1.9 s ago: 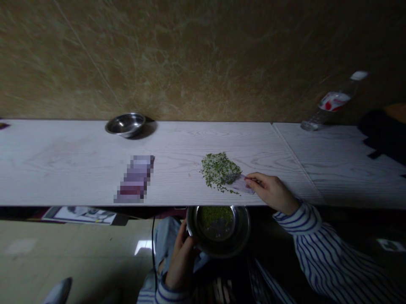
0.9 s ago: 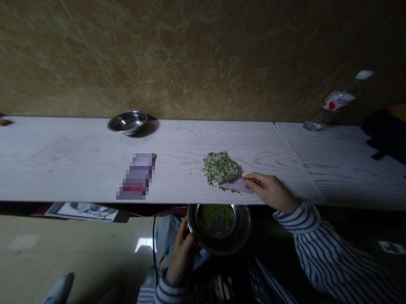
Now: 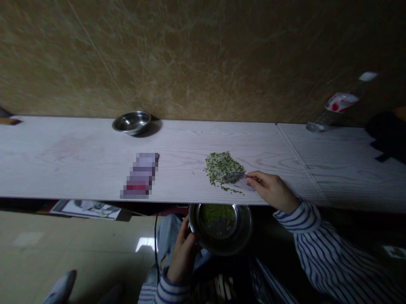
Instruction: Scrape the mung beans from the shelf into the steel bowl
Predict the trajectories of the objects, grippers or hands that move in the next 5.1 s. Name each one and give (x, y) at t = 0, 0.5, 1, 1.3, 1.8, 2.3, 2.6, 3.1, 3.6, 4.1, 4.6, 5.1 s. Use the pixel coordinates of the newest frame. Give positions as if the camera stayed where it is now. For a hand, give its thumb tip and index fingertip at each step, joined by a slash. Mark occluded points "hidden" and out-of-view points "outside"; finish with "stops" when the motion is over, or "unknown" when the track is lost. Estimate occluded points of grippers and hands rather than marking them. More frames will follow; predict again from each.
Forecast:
clear plastic protractor: (240, 181) (238, 181) (237, 181) (236, 181) (233, 181) (232, 181) (231, 181) (231, 182) (229, 182) (226, 185) (230, 192) (259, 185)
right hand: (248, 179)/(244, 179) (247, 179)/(242, 179) (246, 180)/(241, 180) (245, 179)/(240, 180) (243, 179)/(239, 180) (242, 179)/(237, 180) (241, 179)/(236, 179) (240, 178)/(234, 178) (237, 178)/(232, 178) (234, 179)/(229, 180) (237, 182)/(231, 184) (268, 185)/(265, 186)

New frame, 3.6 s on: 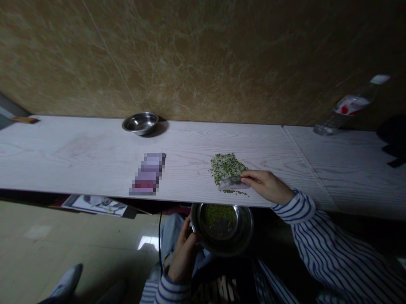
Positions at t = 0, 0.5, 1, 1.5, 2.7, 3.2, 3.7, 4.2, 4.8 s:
clear plastic protractor: (234, 183) (231, 186) (235, 193) (265, 188) (248, 193) (239, 195) (232, 199) (240, 194) (239, 192)
right hand: (243, 179)/(237, 179) (239, 180)/(234, 181) (242, 184)/(237, 185) (274, 187)/(271, 188) (258, 194)/(256, 195) (248, 196)/(247, 197) (243, 202)/(240, 203) (250, 196)/(248, 196) (247, 191)/(245, 191)

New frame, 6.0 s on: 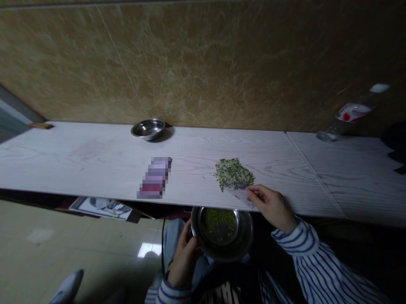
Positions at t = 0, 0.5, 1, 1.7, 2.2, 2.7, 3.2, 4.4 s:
clear plastic protractor: (240, 194) (239, 194) (237, 195) (239, 192) (237, 189) (235, 189) (231, 189) (216, 200)
right hand: (248, 193)/(246, 193) (246, 192)/(244, 192) (245, 192)/(243, 192) (246, 190)/(244, 189) (244, 188)/(242, 188) (242, 188)/(240, 188) (237, 186)/(235, 187) (226, 197)/(224, 200)

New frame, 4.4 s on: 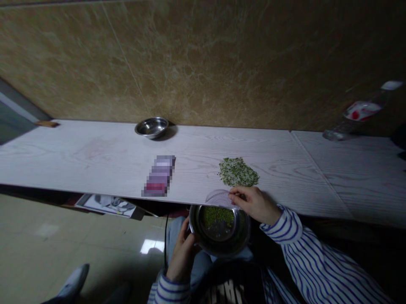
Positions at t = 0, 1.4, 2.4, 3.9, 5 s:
large steel bowl: (219, 230) (230, 231) (234, 230) (238, 231) (239, 230)
clear plastic protractor: (221, 198) (252, 190) (246, 173) (260, 178) (272, 188)
left hand: (199, 230)/(193, 214) (209, 226)/(203, 211) (213, 225)/(206, 211) (218, 227)/(211, 210) (218, 226)/(212, 211)
right hand: (230, 196)/(228, 199) (262, 187)/(257, 188) (254, 171)/(249, 172) (267, 179)/(263, 179) (283, 189)/(279, 189)

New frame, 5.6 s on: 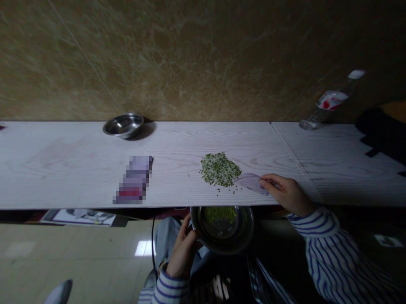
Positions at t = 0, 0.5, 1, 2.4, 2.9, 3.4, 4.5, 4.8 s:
clear plastic protractor: (252, 182) (253, 189) (254, 184) (248, 186) (248, 189) (243, 190) (226, 195) (224, 200)
right hand: (262, 182)/(258, 182) (263, 188)/(260, 189) (262, 184)/(259, 183) (257, 185)/(254, 186) (257, 189)/(255, 189) (251, 190)/(248, 190) (236, 192)/(234, 194) (236, 198)/(233, 199)

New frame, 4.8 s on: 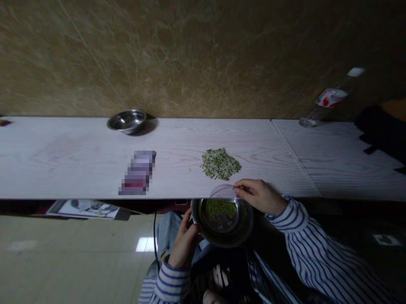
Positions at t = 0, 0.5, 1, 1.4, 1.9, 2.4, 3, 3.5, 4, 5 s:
large steel bowl: (222, 220) (212, 225) (217, 225) (218, 222) (218, 219) (214, 217) stops
clear plastic protractor: (225, 193) (222, 191) (245, 186) (260, 181) (240, 168) (213, 173) (219, 165) (226, 159) (222, 160) (245, 156)
left hand: (202, 222)/(196, 206) (193, 232)/(187, 215) (200, 233)/(193, 217) (199, 223)/(193, 211) (200, 220)/(193, 208) (196, 214)/(190, 206) (197, 214)/(191, 204) stops
right hand: (235, 190)/(233, 192) (232, 189)/(229, 190) (255, 187)/(252, 186) (266, 180)/(265, 178) (245, 168)/(245, 168) (217, 173)/(218, 175) (224, 166)/(225, 167) (231, 158)/(231, 159) (229, 160)/(227, 161) (251, 156)/(251, 156)

